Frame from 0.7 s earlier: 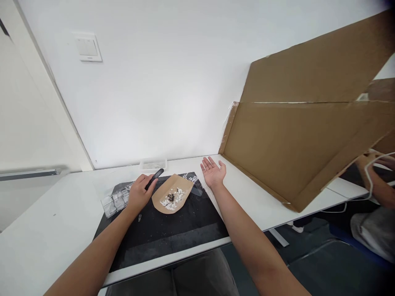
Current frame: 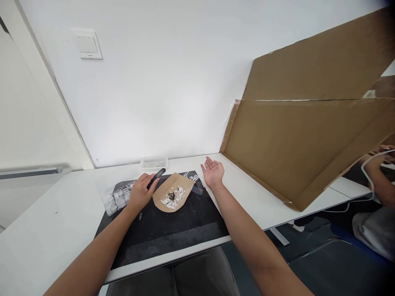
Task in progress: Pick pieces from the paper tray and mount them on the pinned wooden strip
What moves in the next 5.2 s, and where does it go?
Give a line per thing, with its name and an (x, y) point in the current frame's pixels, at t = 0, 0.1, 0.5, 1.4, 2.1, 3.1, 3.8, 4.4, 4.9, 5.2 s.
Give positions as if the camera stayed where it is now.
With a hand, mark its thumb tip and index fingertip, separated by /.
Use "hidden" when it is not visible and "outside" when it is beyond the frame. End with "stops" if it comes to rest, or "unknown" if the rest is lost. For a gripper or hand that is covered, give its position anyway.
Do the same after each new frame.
black nail file: (156, 178) (156, 178) (156, 178) (159, 179) (162, 181) (163, 183) (166, 181) stops
left hand: (157, 180)/(158, 175) (157, 180)/(158, 176) (157, 180)/(158, 176) (160, 181)/(161, 176) (164, 183)/(167, 180) (166, 183)/(168, 188) (166, 184)/(172, 182) (165, 183)/(169, 187) (166, 183)/(168, 191) (165, 183)/(168, 193)
right hand: (214, 161)/(209, 158) (215, 161)/(209, 158) (215, 161)/(210, 157) (219, 157)/(206, 156) (174, 174)/(176, 177) (173, 175)/(173, 177) (174, 176)/(175, 179) (171, 178)/(172, 182) stops

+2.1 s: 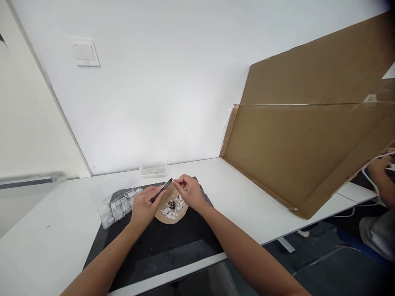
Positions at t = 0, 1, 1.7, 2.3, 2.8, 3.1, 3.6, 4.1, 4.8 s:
left hand: (164, 192)/(166, 188) (166, 192)/(168, 197) (166, 194)/(172, 191) (164, 192)/(169, 196) (165, 192)/(169, 200) (165, 192)/(168, 203) stops
right hand: (174, 182)/(176, 185) (173, 183)/(173, 185) (174, 184)/(175, 188) (171, 186)/(173, 190) stops

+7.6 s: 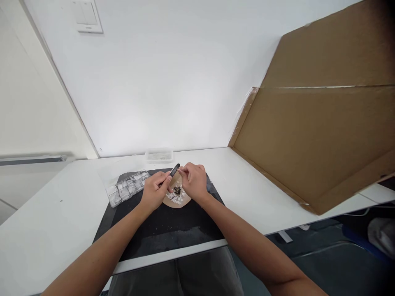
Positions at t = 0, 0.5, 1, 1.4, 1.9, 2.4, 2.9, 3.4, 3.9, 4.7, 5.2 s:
left hand: (171, 177)/(174, 185) (171, 178)/(175, 186) (171, 177)/(174, 188) (171, 178)/(174, 185) (172, 177)/(176, 183) (173, 179)/(177, 187) (172, 178)/(176, 185) (172, 178)/(176, 184) (172, 178)/(175, 187) (170, 179)/(176, 174) (169, 180)/(176, 170)

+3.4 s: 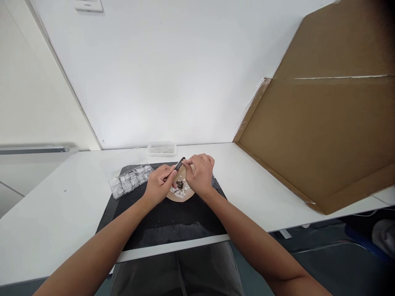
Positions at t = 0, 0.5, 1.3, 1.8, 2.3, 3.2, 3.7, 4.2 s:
black nail file: (177, 167) (175, 169) (176, 167) (176, 167) (176, 167) (166, 165) (174, 167) (175, 169)
left hand: (175, 172)/(179, 179) (175, 172)/(178, 181) (173, 173)/(179, 168) (172, 174)/(180, 164) (172, 173)/(178, 162) (170, 166)/(169, 162) (175, 172)/(180, 170) (174, 175)/(180, 172)

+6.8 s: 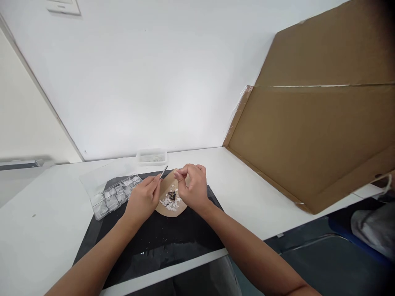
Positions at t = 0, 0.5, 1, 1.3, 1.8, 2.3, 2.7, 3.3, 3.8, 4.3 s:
black nail file: (161, 175) (165, 175) (166, 177) (167, 178) (169, 178) (167, 178) stops
left hand: (161, 183)/(166, 177) (163, 182)/(170, 179) (164, 185)/(173, 179) (164, 187)/(172, 178) (165, 188)/(173, 182) (165, 188)/(172, 179) (165, 189)/(172, 180) (163, 187)/(170, 178) stops
right hand: (177, 171)/(180, 178) (171, 176)/(172, 177) (172, 174)/(173, 178) (172, 176)/(174, 181) (177, 174)/(178, 179) (173, 178)/(175, 183) (174, 178)/(176, 182) (183, 166)/(185, 167) (196, 162)/(193, 160) (191, 163)/(186, 161)

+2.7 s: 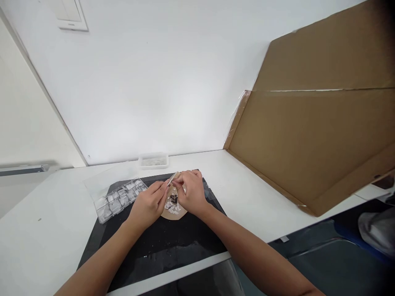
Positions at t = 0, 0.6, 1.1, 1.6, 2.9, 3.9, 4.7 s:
right hand: (176, 180)/(178, 185) (185, 169)/(187, 170) (197, 165)/(194, 163) (193, 166)/(188, 164) (183, 173)/(183, 173) (198, 172)/(194, 169) (181, 176)/(180, 177)

